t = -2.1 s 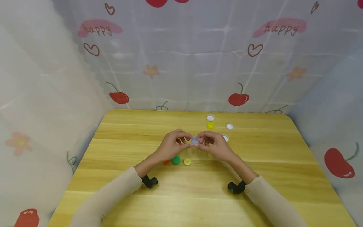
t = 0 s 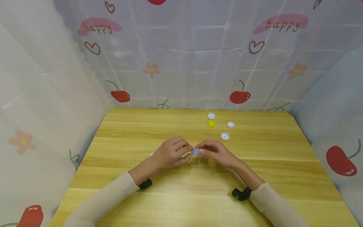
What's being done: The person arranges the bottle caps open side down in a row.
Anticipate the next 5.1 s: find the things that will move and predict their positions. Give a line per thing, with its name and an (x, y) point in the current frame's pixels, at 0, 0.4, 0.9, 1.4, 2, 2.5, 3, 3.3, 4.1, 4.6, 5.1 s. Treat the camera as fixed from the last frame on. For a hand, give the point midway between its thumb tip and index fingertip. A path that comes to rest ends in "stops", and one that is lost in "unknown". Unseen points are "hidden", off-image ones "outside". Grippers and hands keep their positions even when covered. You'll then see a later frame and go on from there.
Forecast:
gray bottle cap: (196, 152) (196, 153) (197, 150) (197, 153) (197, 157) stops
plain yellow bottle cap: (212, 124) (212, 124) (212, 124) (212, 124) (212, 124) (212, 124) (212, 124) (212, 124) (211, 124) (210, 126) (210, 140)
left hand: (193, 152) (195, 153) (196, 151) (196, 154) (198, 158) (197, 160) (199, 151) (206, 133) (211, 125) (211, 126) (210, 141)
right hand: (200, 150) (200, 151) (200, 151) (200, 154) (200, 159) (199, 161) (208, 145) (215, 131) (214, 125) (213, 127) (213, 142)

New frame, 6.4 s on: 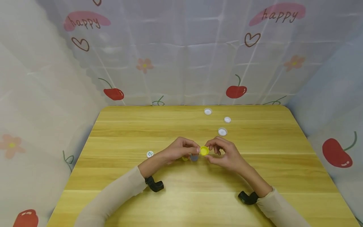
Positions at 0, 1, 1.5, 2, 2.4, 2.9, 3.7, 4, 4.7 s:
plain yellow bottle cap: (204, 151) (202, 154) (205, 149) (205, 152) (204, 156) (205, 157) stops
left hand: (202, 151) (200, 153) (204, 151) (204, 153) (204, 157) (206, 159) (214, 143) (220, 131) (221, 132)
right hand: (207, 153) (206, 153) (208, 152) (208, 154) (207, 157) (207, 159) (225, 139) (227, 134) (224, 134)

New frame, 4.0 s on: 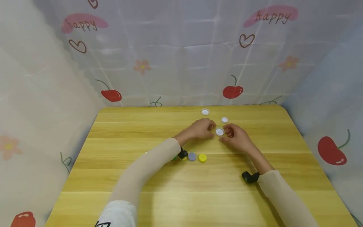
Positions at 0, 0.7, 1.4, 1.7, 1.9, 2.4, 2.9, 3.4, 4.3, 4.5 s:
plain white bottle cap: (220, 132) (218, 132) (203, 149) (200, 154) (200, 155) (197, 154) (193, 146) (195, 149) (200, 150) (205, 153)
left hand: (217, 131) (218, 132) (204, 151) (200, 156) (197, 156) (194, 156) (189, 149) (192, 150) (198, 152) (203, 155)
right hand: (223, 133) (221, 133) (207, 151) (204, 156) (203, 158) (200, 156) (201, 148) (200, 150) (202, 152) (207, 155)

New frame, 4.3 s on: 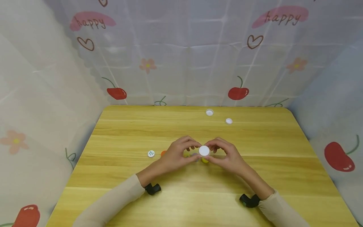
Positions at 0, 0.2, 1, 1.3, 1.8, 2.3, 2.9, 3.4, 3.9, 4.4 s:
plain white bottle cap: (204, 151) (209, 154) (217, 158) stops
white bottle cap with red print: (229, 120) (229, 120) (229, 120) (229, 120) (229, 120) (229, 120) (230, 122) (226, 125) (212, 137) (206, 143)
left hand: (203, 153) (208, 155) (216, 160) (215, 160) (222, 142) (226, 120) (229, 123) (225, 126) (212, 139) (206, 146)
right hand: (207, 153) (211, 156) (218, 160) (218, 160) (228, 140) (233, 122) (231, 123) (228, 127) (215, 140) (209, 146)

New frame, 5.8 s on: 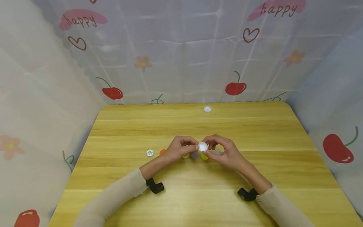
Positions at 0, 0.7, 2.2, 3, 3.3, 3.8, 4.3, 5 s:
white bottle cap with red print: (203, 147) (201, 148) (214, 156) (228, 154) stops
left hand: (200, 148) (199, 149) (214, 158) (228, 155) (227, 155) (216, 131) (205, 110) (209, 113)
right hand: (205, 148) (206, 148) (218, 159) (229, 156) (229, 156) (222, 139) (213, 117) (213, 113)

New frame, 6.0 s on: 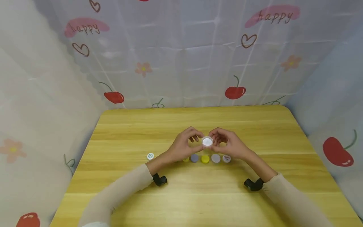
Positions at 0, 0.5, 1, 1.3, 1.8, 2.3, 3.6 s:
plain white bottle cap: (207, 141) (206, 147) (205, 151) (204, 148) (200, 143) (199, 146) (231, 156)
left hand: (206, 142) (203, 147) (200, 152) (199, 149) (196, 146) (198, 148) (231, 158)
right hand: (211, 143) (210, 149) (208, 153) (207, 150) (207, 146) (204, 145) (233, 160)

